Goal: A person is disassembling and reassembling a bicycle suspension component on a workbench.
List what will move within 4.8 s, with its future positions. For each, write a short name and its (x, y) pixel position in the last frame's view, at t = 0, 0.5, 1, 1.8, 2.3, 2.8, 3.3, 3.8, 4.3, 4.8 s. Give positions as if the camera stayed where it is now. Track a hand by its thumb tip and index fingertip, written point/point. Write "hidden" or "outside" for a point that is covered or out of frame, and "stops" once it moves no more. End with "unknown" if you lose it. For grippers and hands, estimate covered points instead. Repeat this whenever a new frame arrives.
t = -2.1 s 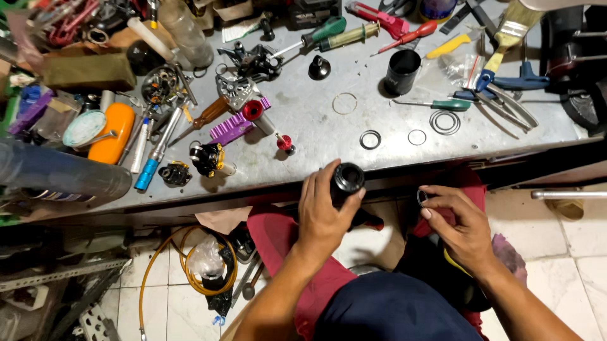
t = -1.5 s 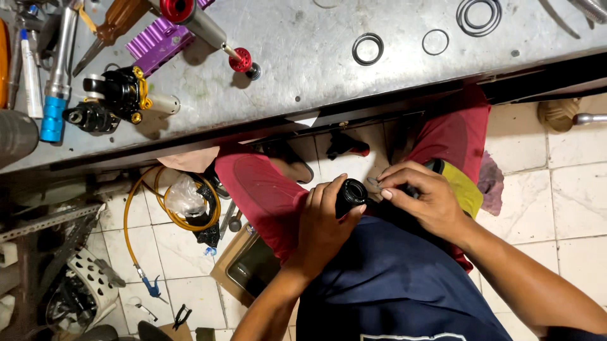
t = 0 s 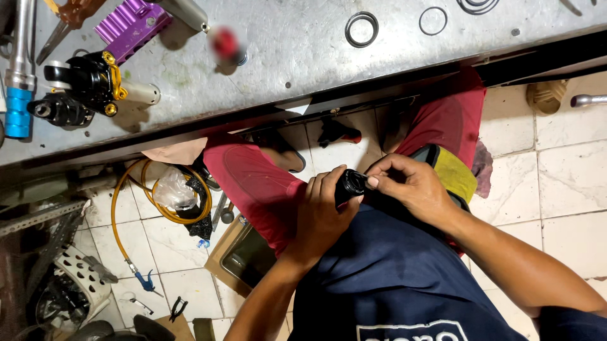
black cylindrical shock air can: (350, 187) (347, 188) (347, 189) (349, 189) (349, 189) (346, 191) (346, 193) (350, 195) (350, 199) (343, 194)
green-handled hook pick: outside outside outside outside outside outside outside outside outside (449, 127)
small black seal ring: (361, 176) (361, 179) (358, 183) (357, 184) (356, 185) (354, 186) (352, 191) (355, 192) (356, 194) (349, 190)
left hand: (361, 195)/(345, 166) (357, 199)/(343, 163) (359, 202)/(346, 164) (359, 203)/(351, 166) (358, 203)/(352, 166) (354, 205)/(351, 166) (359, 208)/(355, 172) (360, 205)/(358, 176) (358, 212)/(358, 179) (352, 208)/(351, 175)
right hand: (368, 182)/(369, 178) (365, 186)/(367, 182) (363, 189)/(368, 186) (361, 190)/(364, 184) (358, 193)/(363, 186) (356, 201)/(360, 185) (362, 200)/(358, 189) (384, 181)/(378, 172) outside (462, 132)/(464, 124)

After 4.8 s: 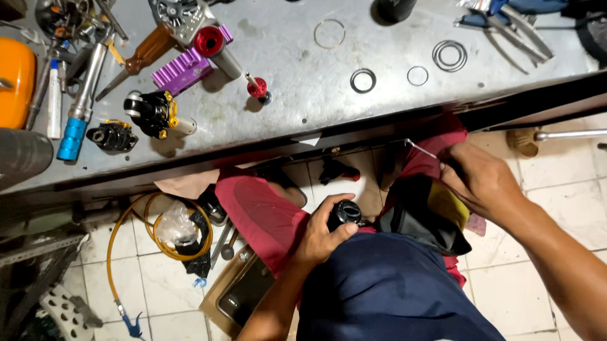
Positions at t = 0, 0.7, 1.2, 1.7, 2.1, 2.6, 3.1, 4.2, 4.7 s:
black cylindrical shock air can: (344, 215) (353, 219) (356, 223) stops
green-handled hook pick: (432, 156) (396, 212) (381, 218) stops
small black seal ring: (350, 211) (360, 217) (363, 222) (361, 222) (360, 223) (359, 222) (356, 220) hidden hidden
left hand: (353, 226)/(351, 199) (368, 231)/(362, 203) (372, 237)/(365, 207) (371, 235)/(363, 206) (369, 234)/(362, 208) (369, 233)/(361, 207) (365, 228)/(359, 207) (371, 233)/(364, 208) (369, 232)/(361, 208)
right hand: (444, 162)/(446, 156) (404, 216)/(402, 213) (387, 219)/(396, 220) (387, 221)/(397, 224) (386, 222)/(396, 224) (386, 223)/(392, 223) (384, 222)/(387, 222) (371, 230)/(373, 225) (369, 229)/(372, 225)

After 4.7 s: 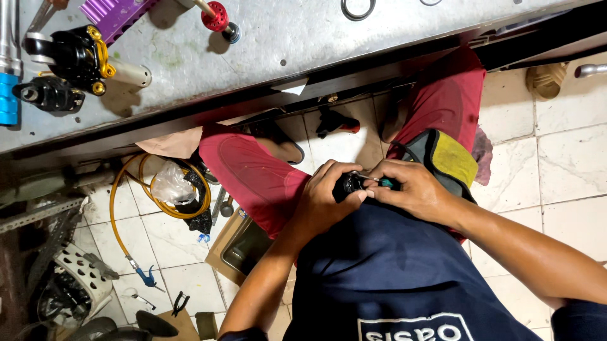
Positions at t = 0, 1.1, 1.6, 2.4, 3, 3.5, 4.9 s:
green-handled hook pick: (378, 180) (375, 180) (390, 184) (368, 174) (377, 171) (374, 177) (367, 183)
left hand: (366, 194)/(358, 167) (367, 189)/(354, 165) (354, 189)/(340, 166) (345, 174)/(352, 169) (338, 170)/(360, 184) (343, 173)/(360, 187) (338, 174)/(356, 186)
right hand: (366, 190)/(370, 186) (381, 184)/(388, 188) (377, 192)/(372, 174) (353, 197)/(359, 164) (361, 176)/(359, 171) (358, 180)/(356, 178) (372, 184)/(358, 174)

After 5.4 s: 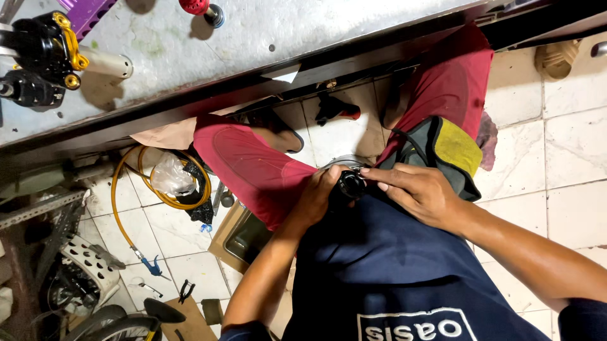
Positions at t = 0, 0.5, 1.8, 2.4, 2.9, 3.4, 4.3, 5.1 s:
black cylindrical shock air can: (350, 186) (350, 185) (352, 186) (352, 187) (352, 187) (353, 188) (357, 184) (343, 170)
green-handled hook pick: (361, 173) (357, 176) hidden hidden hidden hidden (376, 178) (373, 171)
left hand: (337, 170)/(359, 187) (336, 164)/(358, 185) (341, 167)/(360, 186) (340, 167)/(360, 186) (341, 167)/(363, 186) (341, 172)/(363, 189) (352, 171)/(358, 178) (367, 185)/(347, 151)
right hand: (382, 182)/(362, 169) (379, 184)/(360, 172) (381, 182)/(361, 171) (381, 185)/(361, 174) (381, 185)/(360, 173) (382, 186)/(360, 176) (384, 182)/(378, 180) (379, 173)/(374, 172)

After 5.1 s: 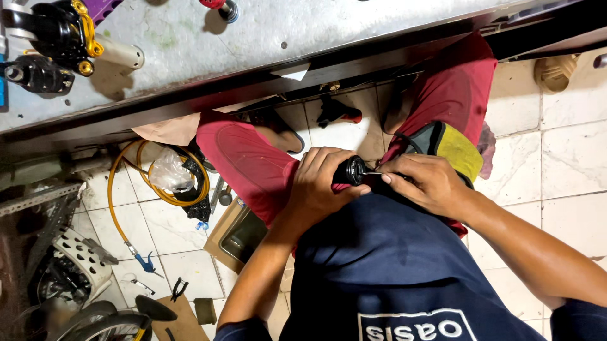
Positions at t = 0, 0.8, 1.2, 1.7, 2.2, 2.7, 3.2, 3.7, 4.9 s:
black cylindrical shock air can: (349, 171) (350, 171) (348, 178) (352, 181) (353, 180) (333, 148) outside outside (316, 71)
green-handled hook pick: (378, 173) (377, 171) (377, 175) (378, 172) (385, 186) (409, 138) (462, 95) (463, 98) (470, 95)
left hand: (372, 187)/(354, 153) (370, 185)/(354, 153) (365, 191)/(359, 164) (355, 184)/(364, 178) (355, 178)/(362, 182) (339, 155)/(328, 132) outside outside (342, 92)/(311, 59)
right hand: (384, 176)/(379, 174) (384, 171)/(381, 171) (383, 176)/(382, 176) (385, 175)/(379, 173) (369, 195)/(366, 185) (406, 146)/(397, 138) (449, 101)/(450, 98) (452, 100)/(451, 94) (456, 95)/(456, 88)

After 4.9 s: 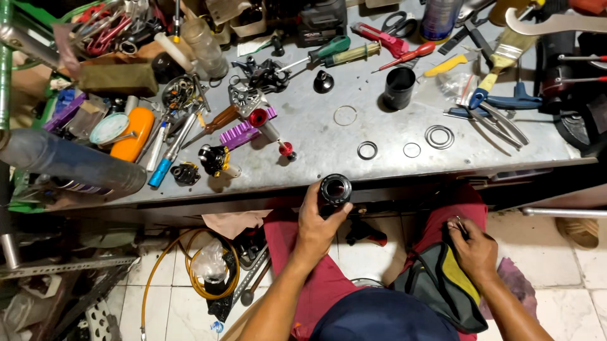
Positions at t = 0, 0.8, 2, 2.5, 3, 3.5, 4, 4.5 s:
black cylindrical shock air can: (334, 192) (333, 197) (293, 185) (346, 211) (371, 231) (326, 185) (321, 138) (315, 131)
green-handled hook pick: (462, 228) (459, 228) (456, 224) (404, 236) (406, 239) (447, 226) (457, 227) (457, 226)
left hand: (348, 206)/(332, 186) (329, 208)/(318, 182) (294, 195)/(305, 183) (353, 219)/(357, 199) (371, 244)/(365, 219) (330, 197)/(315, 169) (323, 148)/(319, 119) (317, 139)/(310, 110)
right hand: (450, 226)/(450, 222) (449, 226)/(449, 224) (445, 224)/(446, 221) (387, 238)/(383, 228) (388, 239)/(397, 241) (438, 228)/(438, 228) (445, 223)/(445, 226) (447, 222)/(446, 225)

